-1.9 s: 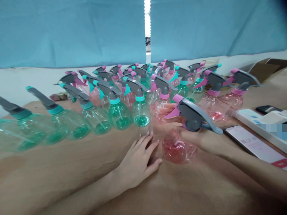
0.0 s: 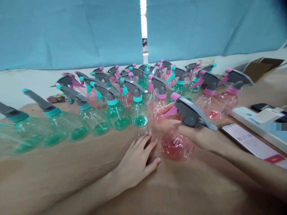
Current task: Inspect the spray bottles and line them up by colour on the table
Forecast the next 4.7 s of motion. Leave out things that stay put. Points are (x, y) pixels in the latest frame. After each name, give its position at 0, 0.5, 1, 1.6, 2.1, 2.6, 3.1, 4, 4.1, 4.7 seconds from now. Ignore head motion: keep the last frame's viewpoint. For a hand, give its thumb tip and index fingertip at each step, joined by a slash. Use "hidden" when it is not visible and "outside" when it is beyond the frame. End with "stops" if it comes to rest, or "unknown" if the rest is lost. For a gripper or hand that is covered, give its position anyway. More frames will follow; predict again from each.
pink spray bottle with grey head: (182, 131) (181, 134) (183, 136) (189, 119) (183, 103) (181, 99) stops
left hand: (158, 160)/(157, 142) (159, 160)/(157, 142) (159, 159)/(158, 141) (158, 159)/(157, 142) (157, 157)/(156, 141) (157, 157)/(156, 141) (155, 153)/(156, 141) (155, 153)/(157, 140) (156, 152)/(157, 140) (167, 153)/(171, 143)
right hand: (175, 124)/(171, 123) (165, 127)/(164, 123) (165, 135)/(165, 124) (185, 124)/(191, 115) (183, 106)/(187, 98) (179, 103)/(185, 93) (178, 103)/(184, 94) (203, 101)/(205, 97) (211, 100)/(214, 97) (197, 96)/(206, 97)

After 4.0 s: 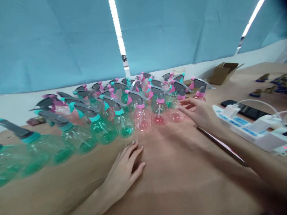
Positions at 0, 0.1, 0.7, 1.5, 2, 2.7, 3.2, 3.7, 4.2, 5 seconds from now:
pink spray bottle with grey head: (179, 104) (179, 104) (181, 102) (167, 156) (147, 167) (133, 164) (122, 161) (122, 160) (124, 154) (136, 151)
left hand: (143, 162)/(143, 149) (143, 162)/(144, 149) (152, 161)/(155, 150) (170, 175)/(156, 141) (161, 188)/(156, 151) (153, 190)/(154, 157) (144, 185)/(139, 151) (145, 184)/(139, 152) (145, 184)/(140, 153) (143, 177)/(140, 154)
right hand: (178, 108)/(180, 103) (184, 106)/(186, 103) (174, 103)/(182, 103) (170, 167)/(183, 160) (139, 181)/(126, 140) (123, 164)/(111, 154) (127, 149)/(136, 150) (129, 142)/(142, 147) (128, 139)/(138, 143) (135, 148)/(135, 152)

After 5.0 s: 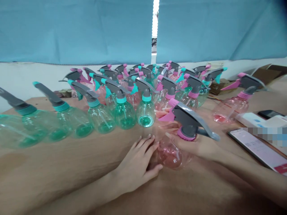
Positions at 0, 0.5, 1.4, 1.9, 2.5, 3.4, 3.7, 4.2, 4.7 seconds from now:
right hand: (168, 136)/(167, 140) (168, 137)/(164, 132) (169, 137)/(168, 135) (167, 137)/(165, 133) (167, 137)/(164, 133) (169, 138)/(163, 134) (169, 138)/(165, 133) (172, 137)/(175, 141) (173, 139)/(176, 143)

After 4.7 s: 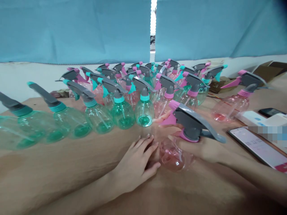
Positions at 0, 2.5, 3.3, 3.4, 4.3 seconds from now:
right hand: (171, 139)/(174, 143) (168, 139)/(160, 137) (169, 138)/(163, 138) (172, 135)/(167, 134) unknown

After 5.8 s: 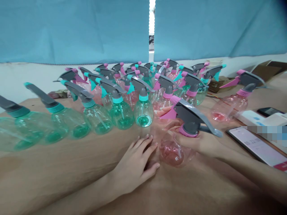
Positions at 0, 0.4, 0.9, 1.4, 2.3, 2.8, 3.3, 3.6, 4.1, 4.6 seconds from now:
pink spray bottle with grey head: (183, 137) (182, 138) (183, 138) (183, 138) (185, 134) stops
right hand: (172, 136)/(169, 133) (171, 135)/(171, 134) (170, 134)/(168, 135) (170, 134)/(169, 134) (175, 128)/(175, 129) (174, 128)/(172, 128) (169, 127)/(164, 121) (170, 127)/(170, 124) (172, 127)/(174, 132) (173, 127)/(167, 125)

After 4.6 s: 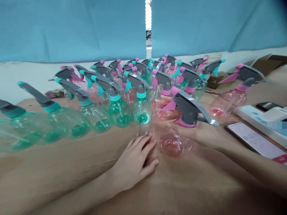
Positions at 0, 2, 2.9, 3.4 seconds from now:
pink spray bottle with grey head: (182, 128) (186, 135) (189, 142) (191, 147)
left hand: (157, 162)/(157, 142) (157, 162)/(158, 142) (156, 160)/(156, 143) (161, 165)/(163, 149)
right hand: (171, 124)/(164, 122) (174, 131)/(179, 135) unknown

